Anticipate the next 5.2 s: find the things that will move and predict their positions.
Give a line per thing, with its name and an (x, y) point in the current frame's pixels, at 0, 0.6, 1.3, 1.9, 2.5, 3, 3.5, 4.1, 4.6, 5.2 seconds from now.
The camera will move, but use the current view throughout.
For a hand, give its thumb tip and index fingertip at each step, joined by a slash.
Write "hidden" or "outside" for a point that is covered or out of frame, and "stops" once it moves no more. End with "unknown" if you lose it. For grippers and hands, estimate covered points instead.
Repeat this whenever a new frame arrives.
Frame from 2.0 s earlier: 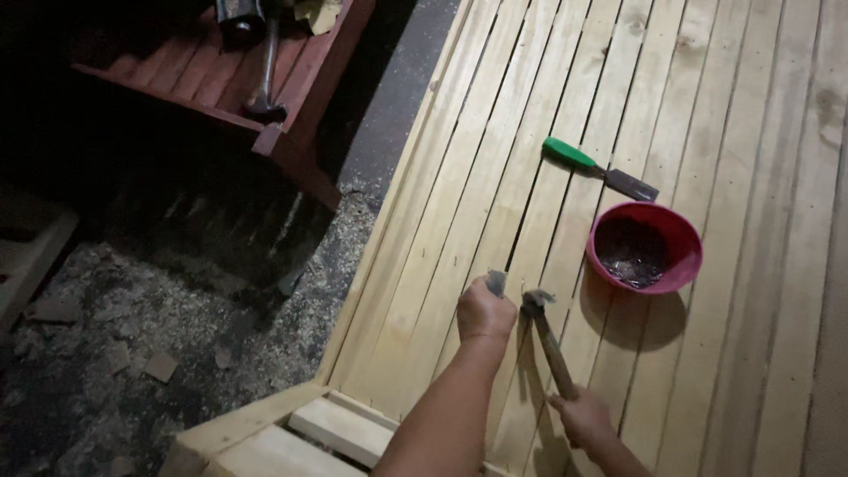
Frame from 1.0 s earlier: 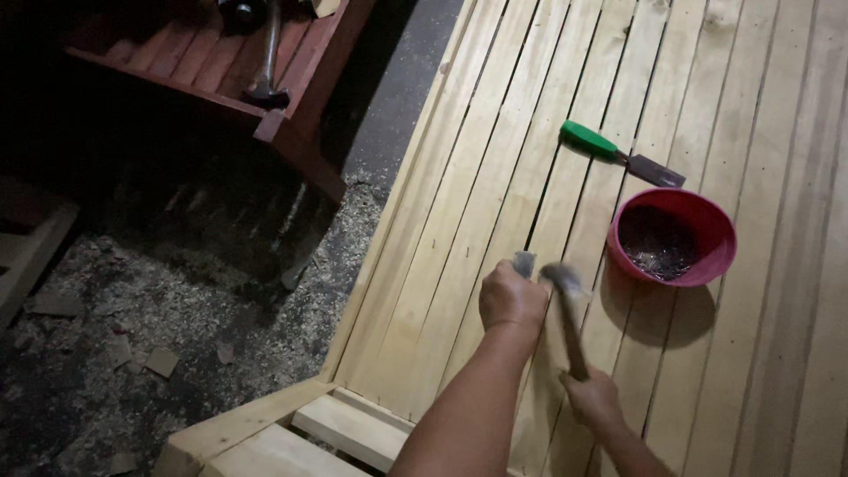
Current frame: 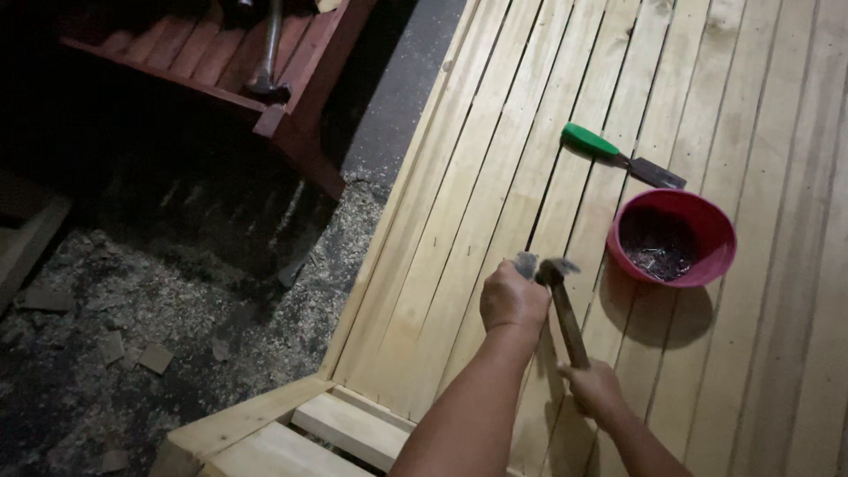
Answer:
claw hammer with wooden handle: (566, 315) (571, 330) (573, 331) (574, 333) (572, 333) (553, 329) (543, 327) (551, 319) (540, 326) (541, 336)
wooden wedge stick with dark end: (523, 269) (516, 282) (493, 264) (469, 287) (468, 266) (471, 258) (479, 266) (476, 276) stops
left hand: (533, 282)/(522, 278) (522, 290)/(519, 272) (504, 267)/(489, 266) (485, 294)/(459, 279) (472, 274)/(460, 272) (474, 261)/(466, 265) (482, 272)/(475, 272) (481, 284)/(470, 269) (483, 286)/(479, 269) (486, 286)/(482, 267)
right hand: (558, 364)/(568, 373) (567, 384)/(578, 391) (566, 381)/(588, 390) (565, 379)/(588, 389) (573, 384)/(596, 394) (553, 384)/(564, 390) (532, 376)/(546, 386) (548, 386)/(568, 397) (540, 383)/(553, 390) (548, 397)/(572, 408)

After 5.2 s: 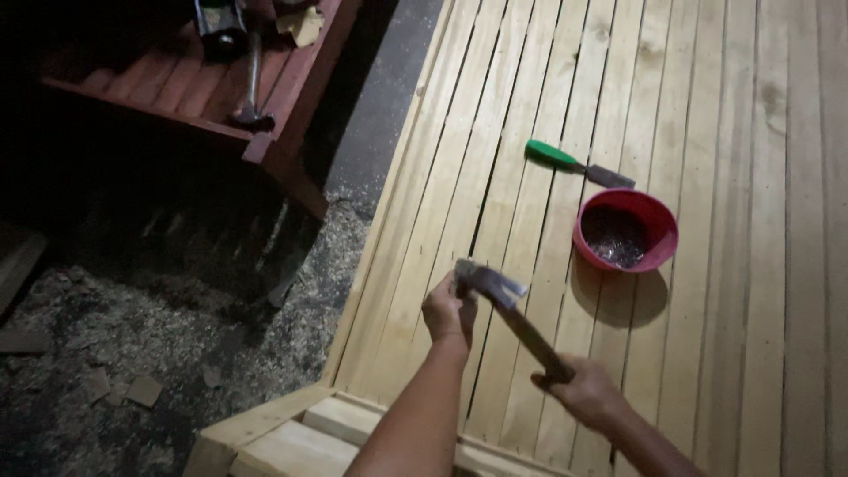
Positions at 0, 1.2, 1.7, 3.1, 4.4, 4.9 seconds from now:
claw hammer with wooden handle: (522, 326) (541, 261) (534, 247) (528, 279) (568, 329) (547, 295)
wooden wedge stick with dark end: (464, 281) (479, 272) (474, 275) (464, 274) (457, 286) (457, 286)
left hand: (471, 286)/(466, 270) (484, 289)/(475, 286) (482, 291)/(471, 288) (469, 290)/(461, 286) (570, 265)/(570, 262) (616, 266)/(616, 268)
right hand: (532, 378)/(553, 386) (521, 309)/(528, 319) (511, 293)/(519, 305) (516, 325)/(526, 334) (558, 340)/(565, 357) (566, 334)/(584, 349)

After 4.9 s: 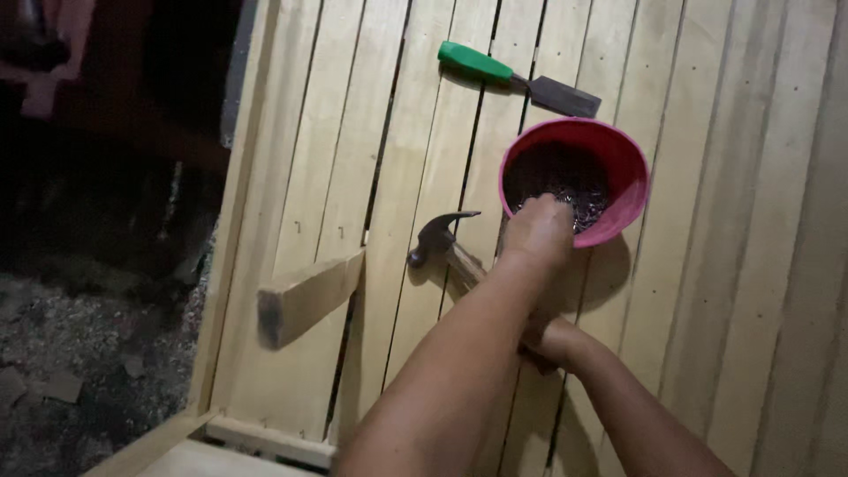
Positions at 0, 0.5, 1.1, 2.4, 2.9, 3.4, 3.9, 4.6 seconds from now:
claw hammer with wooden handle: (469, 270) (470, 276) (472, 281) (477, 290) (480, 295) (476, 302) (464, 263) (464, 258)
left hand: (560, 226)/(561, 226) (571, 213)/(574, 215) (567, 214)/(577, 209) (385, 232)/(381, 226) (383, 230)/(383, 224) (387, 232)/(386, 224) (390, 241)/(391, 238) (392, 248)/(383, 231)
right hand: (491, 322)/(514, 341) (492, 333)/(508, 344) (486, 338)/(495, 346) (478, 346)/(484, 339) (481, 348)/(490, 340) (479, 353)/(492, 341) (466, 310)/(477, 288) (467, 309)/(483, 295)

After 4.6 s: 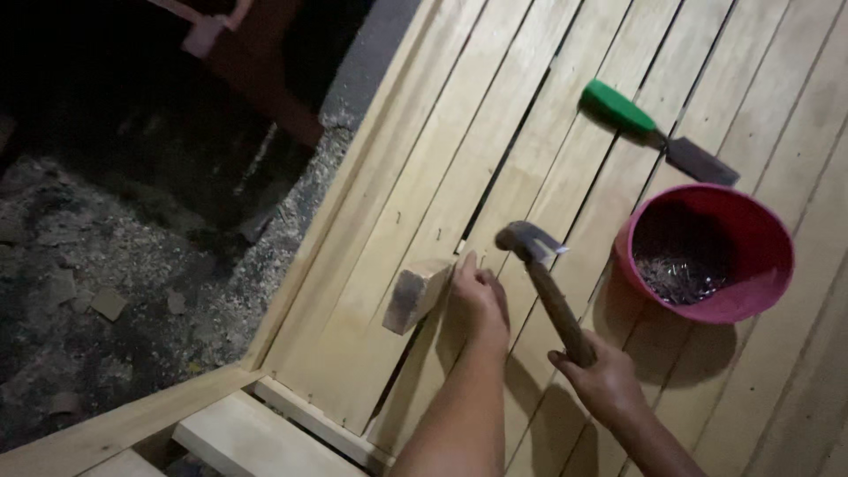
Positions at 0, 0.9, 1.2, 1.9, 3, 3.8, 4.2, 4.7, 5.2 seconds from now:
claw hammer with wooden handle: (555, 301) (552, 286) (564, 304) (500, 292) (541, 293) (497, 366) (487, 370) (479, 364) (473, 316)
wooden wedge stick with dark end: (419, 291) hidden hidden hidden hidden (458, 283) (381, 231) (367, 249) (375, 232)
left hand: (482, 270)/(475, 250) (441, 269)/(432, 272) (468, 279)/(445, 271) (455, 237)/(437, 241) (460, 232)/(441, 235) (462, 299)/(459, 276) (385, 240)/(381, 228) (365, 256)/(360, 246) (373, 249)/(357, 230)
right hand: (549, 354)/(564, 344) (526, 353)/(545, 358) (516, 350)/(530, 358) (486, 341)/(508, 354) (497, 336)/(514, 341) (469, 407)/(482, 434) (462, 419)/(478, 443) (458, 418)/(475, 440) (454, 379)/(478, 397)

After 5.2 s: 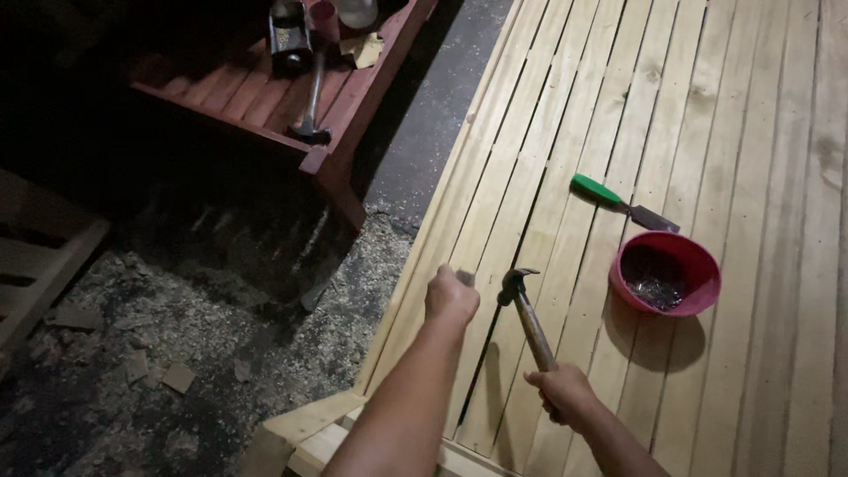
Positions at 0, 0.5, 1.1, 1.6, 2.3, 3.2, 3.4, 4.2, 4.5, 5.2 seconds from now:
claw hammer with wooden handle: (533, 330) (532, 303) (530, 324) (506, 336) (503, 337) (515, 340) (553, 331) (519, 307) (547, 269) (516, 312)
wooden wedge stick with dark end: (464, 280) (455, 273) (460, 285) (451, 286) (453, 294) (462, 289) (471, 291) (480, 271) stops
left hand: (468, 289)/(452, 279) (462, 275)/(457, 277) (473, 289)/(461, 262) (468, 288)/(469, 269) (470, 291)/(465, 278) (470, 297)/(470, 293) (472, 310)/(464, 298) (483, 284)/(476, 284) stops
right hand: (526, 375)/(545, 384) (528, 361)/(542, 372) (527, 378)/(542, 382) (519, 391)/(531, 385) (515, 387)/(521, 382) (526, 391)/(536, 387) (549, 386)/(560, 388) (510, 340)/(523, 347) (519, 307)/(528, 321) (518, 351)/(529, 353)

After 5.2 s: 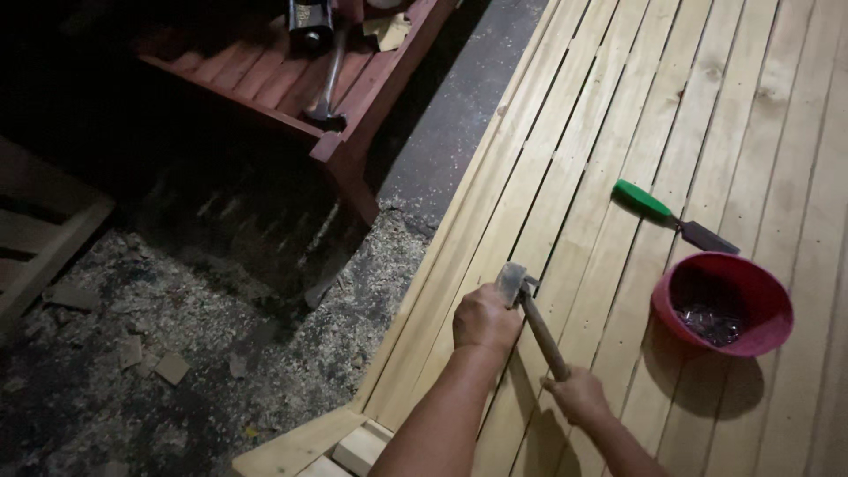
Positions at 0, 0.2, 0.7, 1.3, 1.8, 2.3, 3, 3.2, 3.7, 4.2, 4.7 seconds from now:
claw hammer with wooden handle: (542, 334) (552, 303) (572, 308) (541, 327) (542, 357) (545, 368) (527, 364) (522, 306) (504, 319) (520, 324) (553, 266)
wooden wedge stick with dark end: (509, 286) (510, 286) (499, 293) (504, 299) (484, 312) (434, 297) (444, 283) (447, 271) (442, 279) stops
left hand: (509, 306)/(504, 302) (506, 307)/(499, 302) (499, 314)/(492, 305) (507, 318)/(499, 310) (501, 320)/(485, 310) (454, 300)/(435, 285) (461, 296)/(442, 283) (462, 289)/(441, 273) (452, 293)/(444, 283) (458, 295)/(446, 276) (453, 290)/(445, 284)
right hand: (541, 379)/(555, 383) (540, 347)/(556, 357) (552, 351)/(569, 370) (541, 375)/(553, 378) (550, 404)/(567, 409) (547, 417)/(568, 426) (530, 419)/(550, 428) (516, 375)/(532, 385) (508, 386)/(526, 388) (515, 385)/(531, 388) (522, 317)/(530, 328)

